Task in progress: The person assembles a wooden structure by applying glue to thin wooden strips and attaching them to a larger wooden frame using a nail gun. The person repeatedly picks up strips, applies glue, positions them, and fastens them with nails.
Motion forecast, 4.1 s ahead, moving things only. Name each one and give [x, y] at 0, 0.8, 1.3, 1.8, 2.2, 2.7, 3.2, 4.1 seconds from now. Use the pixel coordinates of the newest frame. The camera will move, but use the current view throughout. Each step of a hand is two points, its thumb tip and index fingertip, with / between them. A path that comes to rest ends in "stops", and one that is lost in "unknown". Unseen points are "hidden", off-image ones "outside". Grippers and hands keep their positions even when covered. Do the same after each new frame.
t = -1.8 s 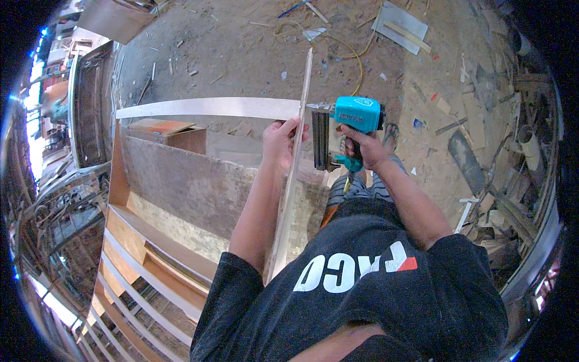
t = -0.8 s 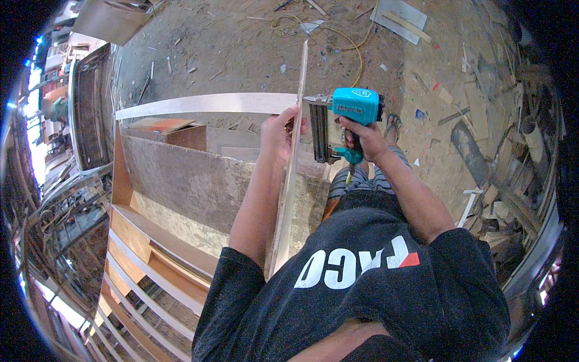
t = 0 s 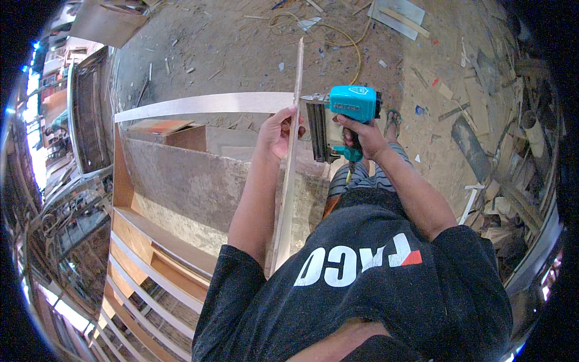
left hand: [292, 107]/[293, 111] [288, 111]/[289, 116] [290, 113]/[291, 116] [290, 113]/[289, 116] [281, 113]/[287, 117] [297, 142]/[295, 150] stops
right hand: [339, 118]/[337, 120] [338, 119]/[336, 120] [338, 118]/[335, 121] [337, 119]/[336, 122] [340, 122]/[337, 126] [336, 130]/[334, 131] [338, 127]/[338, 131] [342, 119]/[341, 122]

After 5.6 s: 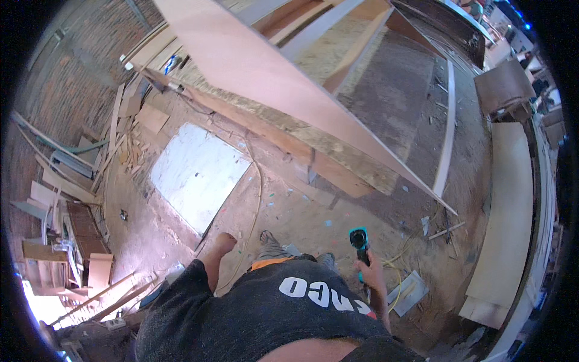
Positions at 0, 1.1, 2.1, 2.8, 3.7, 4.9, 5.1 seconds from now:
teal pneumatic nail gun: [361, 248] [388, 106] hidden hidden hidden hidden hidden
blue and white glue pouch: [171, 63] [171, 63] [171, 63] [173, 73] [158, 70] [145, 51] [149, 56]
pale thin plywood strip: hidden [176, 46] [176, 46] [176, 46] [177, 39] [166, 28] [168, 31]
left hand: [232, 243]/[230, 243] [229, 209]/[228, 212] [163, 207]/[163, 210] [135, 170]/[136, 174] [171, 67]/[170, 64] [165, 33]/[167, 40] [167, 34]/[169, 40]
right hand: [356, 263]/[360, 254] [389, 119]/[394, 111] [174, 85]/[177, 82] [175, 67]/[189, 63] [162, 69]/[169, 69] [150, 50]/[154, 47] [154, 54]/[158, 53]

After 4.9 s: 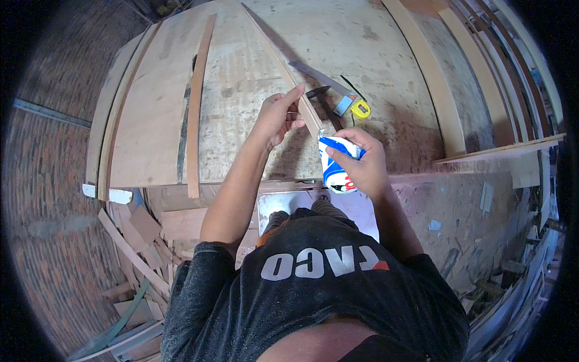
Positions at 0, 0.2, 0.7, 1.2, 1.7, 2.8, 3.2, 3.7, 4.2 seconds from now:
blue and white glue pouch: [339, 164] [339, 168] [369, 151] [376, 148] [376, 148] [366, 139] [378, 153] [365, 154] [353, 150]
pale thin plywood strip: [280, 68] [298, 79] [238, 78] [265, 95] [276, 143] [286, 171] [298, 170] [257, 188] [243, 197]
left hand: [301, 85]/[301, 102] [300, 87]/[301, 99] [233, 159]/[225, 153] [241, 225]/[230, 219] [212, 251]/[197, 240] [269, 167]/[264, 187] [281, 171]/[272, 190] [256, 179]/[247, 199] [240, 189]/[236, 205]
right hand: [329, 151]/[334, 139] [329, 155]/[335, 147] [357, 136]/[368, 130] [318, 85]/[327, 84] [280, 134]/[276, 139] [356, 142]/[384, 127] [378, 147]/[390, 144] [361, 152]/[365, 125] [345, 160]/[337, 120]

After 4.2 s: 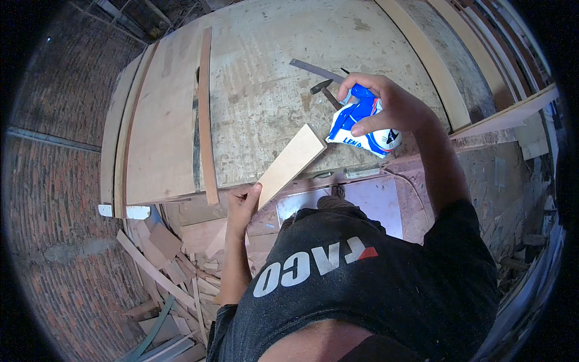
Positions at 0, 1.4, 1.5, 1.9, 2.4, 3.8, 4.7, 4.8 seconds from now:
blue and white glue pouch: [364, 125] [349, 107] [332, 119] [313, 129] [325, 138] stops
pale thin plywood strip: [263, 189] [268, 190] [254, 191] [200, 179] [236, 168] [530, 185] [543, 118] [541, 110]
left hand: [259, 185]/[257, 202] [261, 189]/[262, 199] [249, 188]/[249, 201] [189, 181]/[204, 191] [201, 158]/[228, 163] [542, 190]/[542, 192] [539, 147]/[535, 145] [539, 139]/[536, 137]
right hand: [358, 137]/[344, 101] [330, 107]/[331, 88] [319, 109]/[325, 97] [309, 148]/[314, 125] [372, 221]/[378, 213] [465, 271]/[463, 274] [543, 129]/[539, 128] [541, 119]/[537, 117]

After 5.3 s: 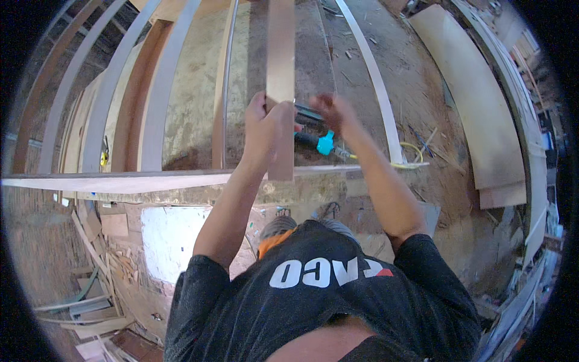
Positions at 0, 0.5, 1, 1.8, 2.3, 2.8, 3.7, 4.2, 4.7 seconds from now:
teal pneumatic nail gun: [311, 136] [296, 113] [439, 128] [433, 178] [432, 177] [427, 177] [412, 195] [397, 197] [374, 182]
pale thin plywood strip: [280, 63] [273, 63] [311, 64] [318, 68] [318, 67] [322, 68] [323, 93] [315, 74] [307, 63]
left hand: [287, 105]/[283, 100] [290, 117]/[285, 117] [318, 112]/[312, 109] [326, 109]/[321, 107] [327, 110]/[322, 107] [329, 112]/[324, 110] [330, 116]/[324, 113] [324, 120]/[320, 112] [336, 116]/[333, 106]
right hand: [309, 107]/[310, 105] [309, 133]/[305, 109] [431, 145]/[441, 135] [427, 187]/[437, 184] [425, 187]/[436, 183] [423, 188]/[432, 184] [406, 204]/[418, 198] [385, 206]/[383, 202] [363, 175]/[363, 178]

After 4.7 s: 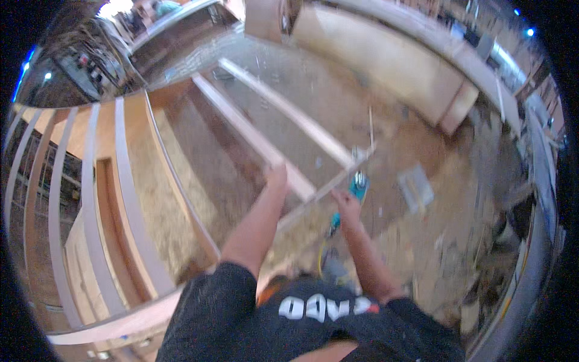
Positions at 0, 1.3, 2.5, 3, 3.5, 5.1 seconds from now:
teal pneumatic nail gun: [355, 194] [347, 200] stops
pale thin plywood strip: [248, 134] [269, 138] [266, 134] [268, 139] [273, 141] [273, 144]
left hand: [294, 163]/[287, 157] [296, 165]/[292, 166] [315, 204]/[301, 188] [315, 204]/[303, 189] [317, 202]/[304, 187] [310, 205]/[304, 194]
right hand: [342, 195]/[345, 197] [320, 199]/[334, 201] [322, 200]/[332, 201] [323, 201]/[333, 201] [323, 197]/[332, 201] [320, 200]/[327, 206]

